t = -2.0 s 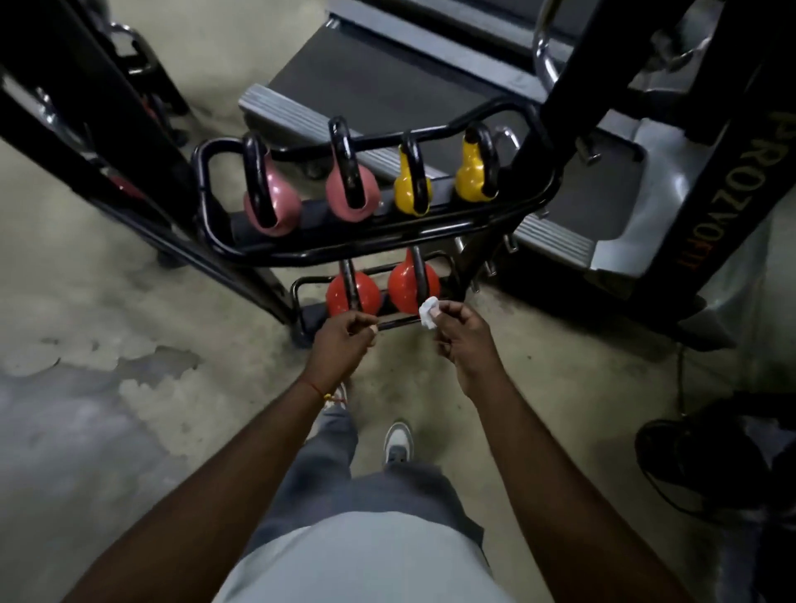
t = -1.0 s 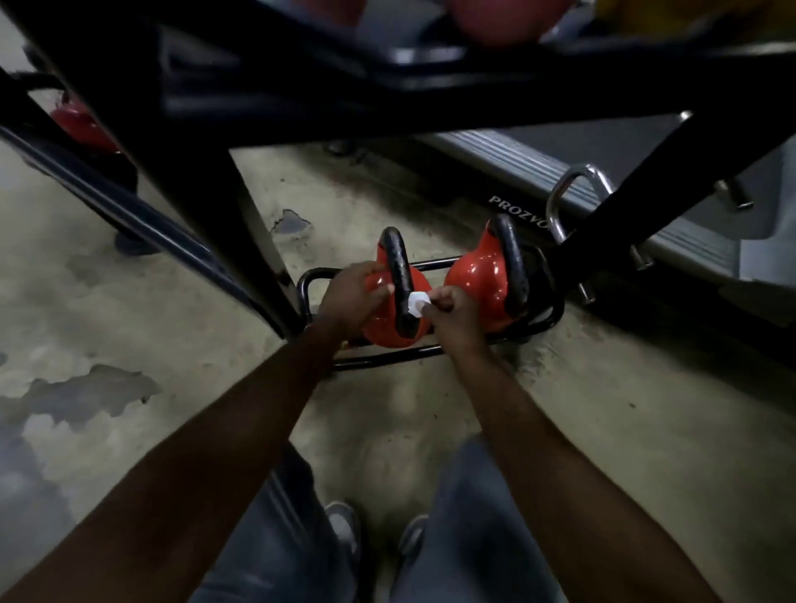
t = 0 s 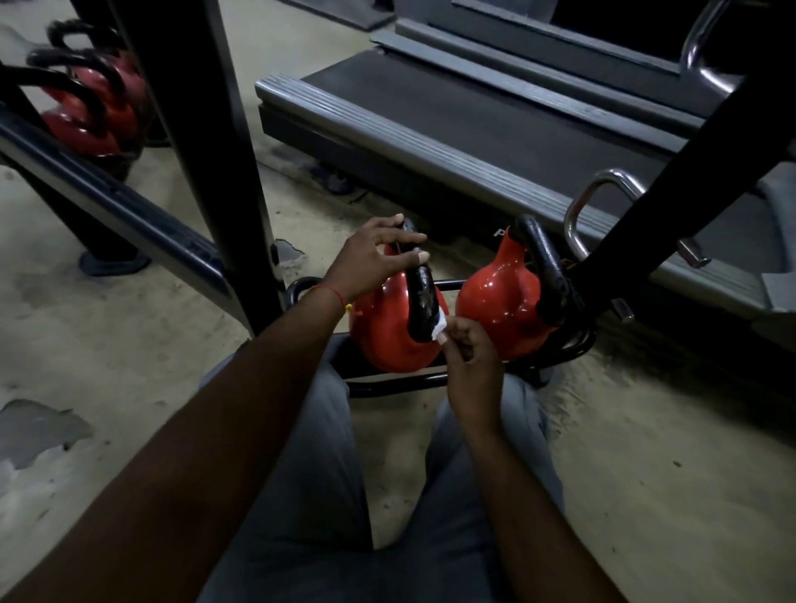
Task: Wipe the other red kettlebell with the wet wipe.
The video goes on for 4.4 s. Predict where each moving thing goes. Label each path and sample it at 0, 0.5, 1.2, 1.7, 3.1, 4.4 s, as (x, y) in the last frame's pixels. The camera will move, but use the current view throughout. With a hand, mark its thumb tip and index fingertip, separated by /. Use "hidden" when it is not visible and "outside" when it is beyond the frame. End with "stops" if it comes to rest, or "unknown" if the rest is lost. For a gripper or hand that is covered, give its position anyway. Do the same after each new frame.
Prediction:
white wet wipe: (439, 326) (432, 301) (417, 278) (417, 265) (398, 222) (388, 229)
left hand: (424, 258)/(422, 238) (421, 256)/(421, 240) (424, 331)/(425, 305) (422, 330)/(426, 299) (420, 293)/(417, 272) (417, 297)/(416, 274)
right hand: (441, 335)/(442, 323) (425, 309)/(433, 298) (418, 276)/(425, 275) (418, 260)/(425, 262) (398, 217)/(408, 222) (386, 226)/(390, 224)

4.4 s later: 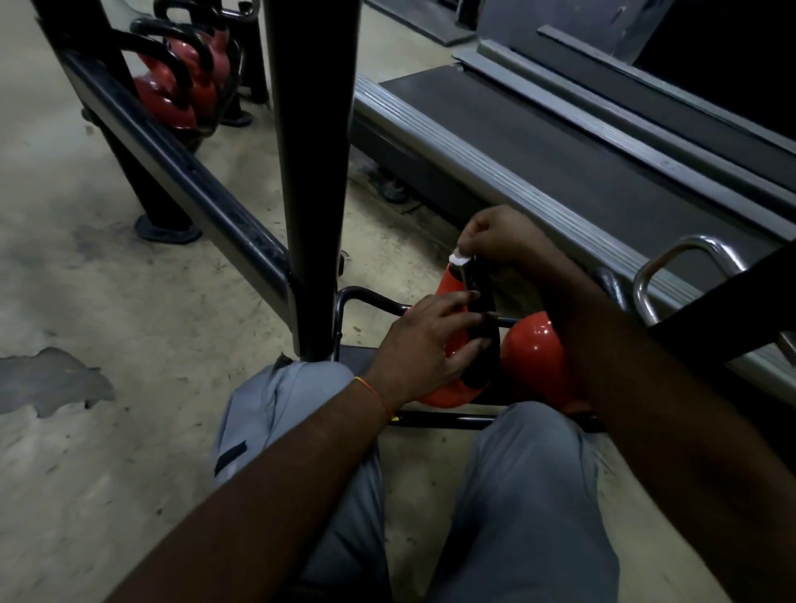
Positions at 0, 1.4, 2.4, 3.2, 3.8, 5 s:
white wet wipe: (459, 257) (496, 286) (474, 293) (481, 285) (483, 309) (480, 308)
left hand: (482, 340)/(485, 314) (482, 362)/(492, 331) (473, 369)/(491, 340) (468, 376)/(487, 344) (456, 320)/(463, 296) (481, 254)/(482, 254)
right hand: (457, 254)/(462, 252) (492, 291)/(495, 296) (463, 290)/(469, 291) (486, 283)/(498, 290) (488, 305)/(496, 310) (492, 298)/(488, 291)

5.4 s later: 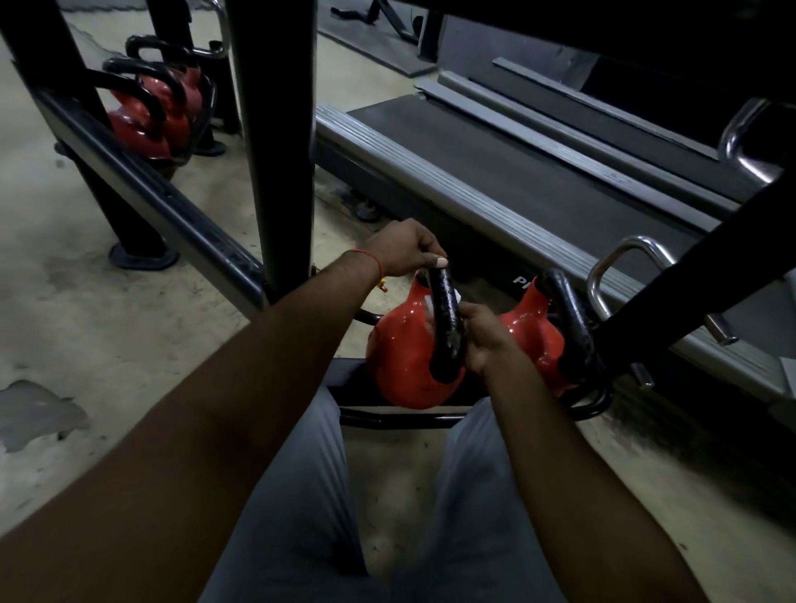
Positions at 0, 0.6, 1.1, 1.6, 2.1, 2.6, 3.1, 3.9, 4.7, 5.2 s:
white wet wipe: (432, 305) (441, 312) (463, 322) (450, 341) (451, 354) (451, 362) (451, 370) (430, 328) (434, 318) (488, 331)
left hand: (442, 262)/(444, 258) (439, 261)/(444, 254) (446, 288)/(450, 272) (448, 286)/(451, 273) (447, 287)/(451, 272) (448, 285)/(451, 272) (447, 287)/(451, 271) (446, 287)/(450, 271) (446, 287)/(449, 272) (462, 286)/(461, 283)
right hand: (446, 305)/(430, 305) (430, 314)/(440, 303) (467, 318)/(457, 321) (462, 340)/(459, 325) (449, 355)/(455, 342) (414, 352)/(425, 339) (459, 379)/(455, 376) (459, 328)/(462, 330) (461, 319)/(461, 330) (500, 320)/(504, 345)

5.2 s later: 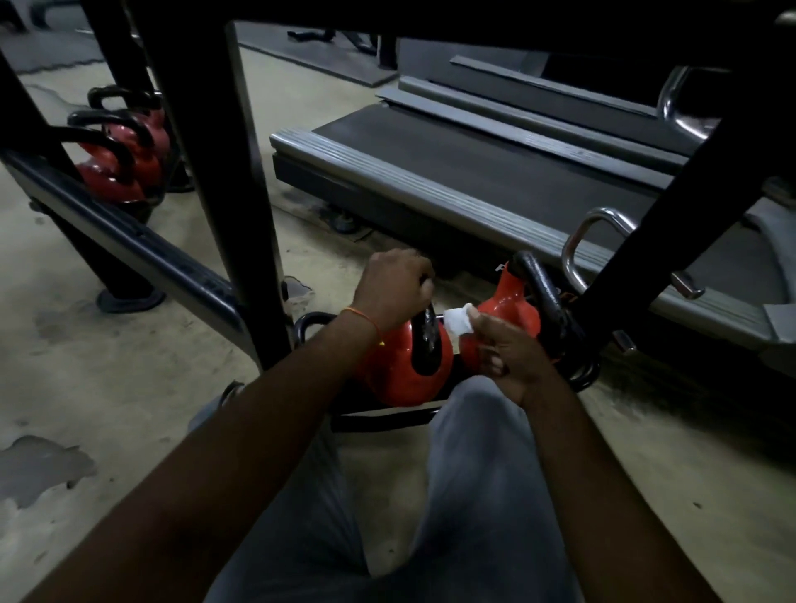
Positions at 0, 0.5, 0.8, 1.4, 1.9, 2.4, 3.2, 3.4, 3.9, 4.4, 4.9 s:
white wet wipe: (458, 320) (556, 302) (554, 331) (559, 354) (569, 338) (572, 320) (548, 289) (546, 272) (523, 251) (510, 258) (525, 249)
left hand: (429, 280)/(428, 279) (546, 281)/(545, 276) (548, 281)/(548, 270) (548, 279)/(546, 269) (544, 277)/(546, 267) (551, 313)/(556, 305) (564, 349)/(567, 330) (560, 350)/(566, 322) (547, 350)/(553, 310) (553, 347)/(559, 311) (554, 347)/(561, 310)
right hand: (467, 307)/(475, 331) (553, 305)/(563, 296) (543, 335)/(558, 326) (550, 356)/(567, 352) (572, 342)/(570, 332) (569, 316)/(563, 328) (548, 285)/(562, 297) (545, 272)/(557, 282) (520, 249)/(535, 254) (509, 258)/(515, 255) (519, 251)/(533, 260)

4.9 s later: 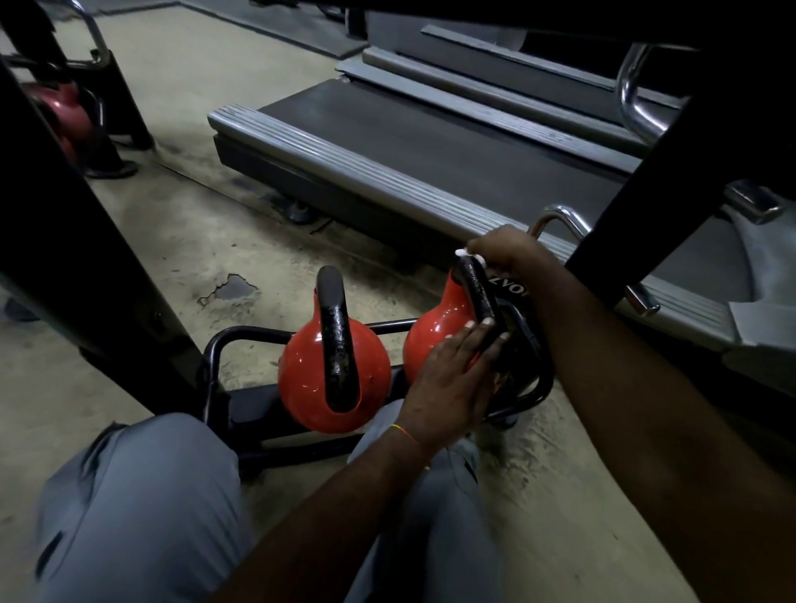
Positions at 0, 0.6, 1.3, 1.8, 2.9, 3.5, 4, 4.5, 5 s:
white wet wipe: (469, 255) (454, 289) (489, 274) (462, 275) (478, 288) (489, 305) (488, 314) (490, 327) (511, 327)
left hand: (492, 375)/(501, 332) (490, 375)/(498, 336) (492, 380)/(500, 337) (485, 379)/(494, 338) (460, 263)/(469, 254) (468, 267)/(472, 260) stops
right hand: (463, 257)/(477, 267) (449, 269)/(447, 268) (482, 282)/(475, 292) (456, 276)/(466, 267) (475, 285)/(490, 290) (488, 301)/(494, 308) (485, 313)/(501, 311) (491, 326)/(503, 326) (506, 333)/(504, 341)

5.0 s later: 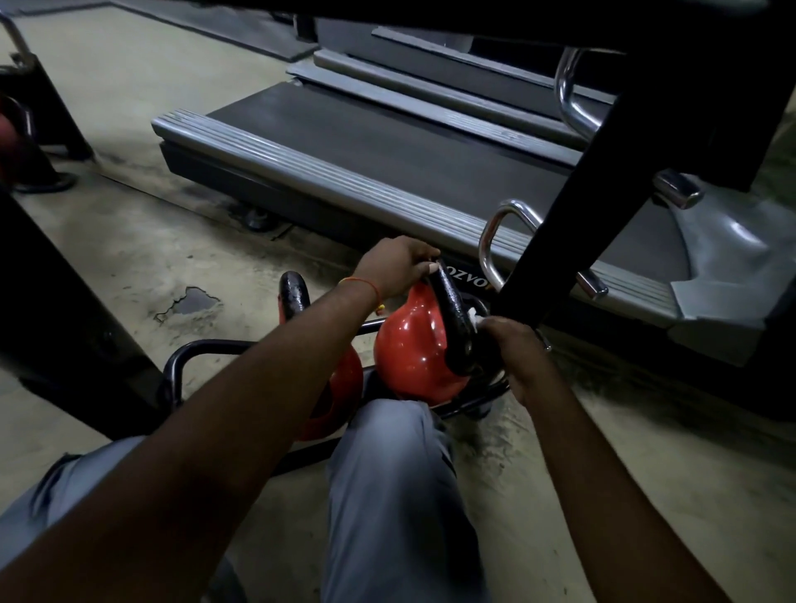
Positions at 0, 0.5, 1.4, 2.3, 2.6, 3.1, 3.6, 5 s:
white wet wipe: (475, 318) (450, 344) (459, 327) (475, 338) (480, 342) (467, 365) (475, 321) (476, 336)
left hand: (435, 266)/(436, 254) (449, 285)/(448, 271) (451, 285)/(450, 271) (465, 304)/(454, 285) (461, 303)/(452, 282) (459, 300)/(454, 281) (457, 297)/(453, 281) (450, 288)/(452, 277)
right hand: (471, 325)/(469, 332) (447, 349)/(457, 335) (446, 332)/(463, 324) (462, 322)/(447, 326) (482, 346)/(477, 339) (466, 377)/(481, 364) (475, 329)/(469, 338) (482, 336)/(479, 337)

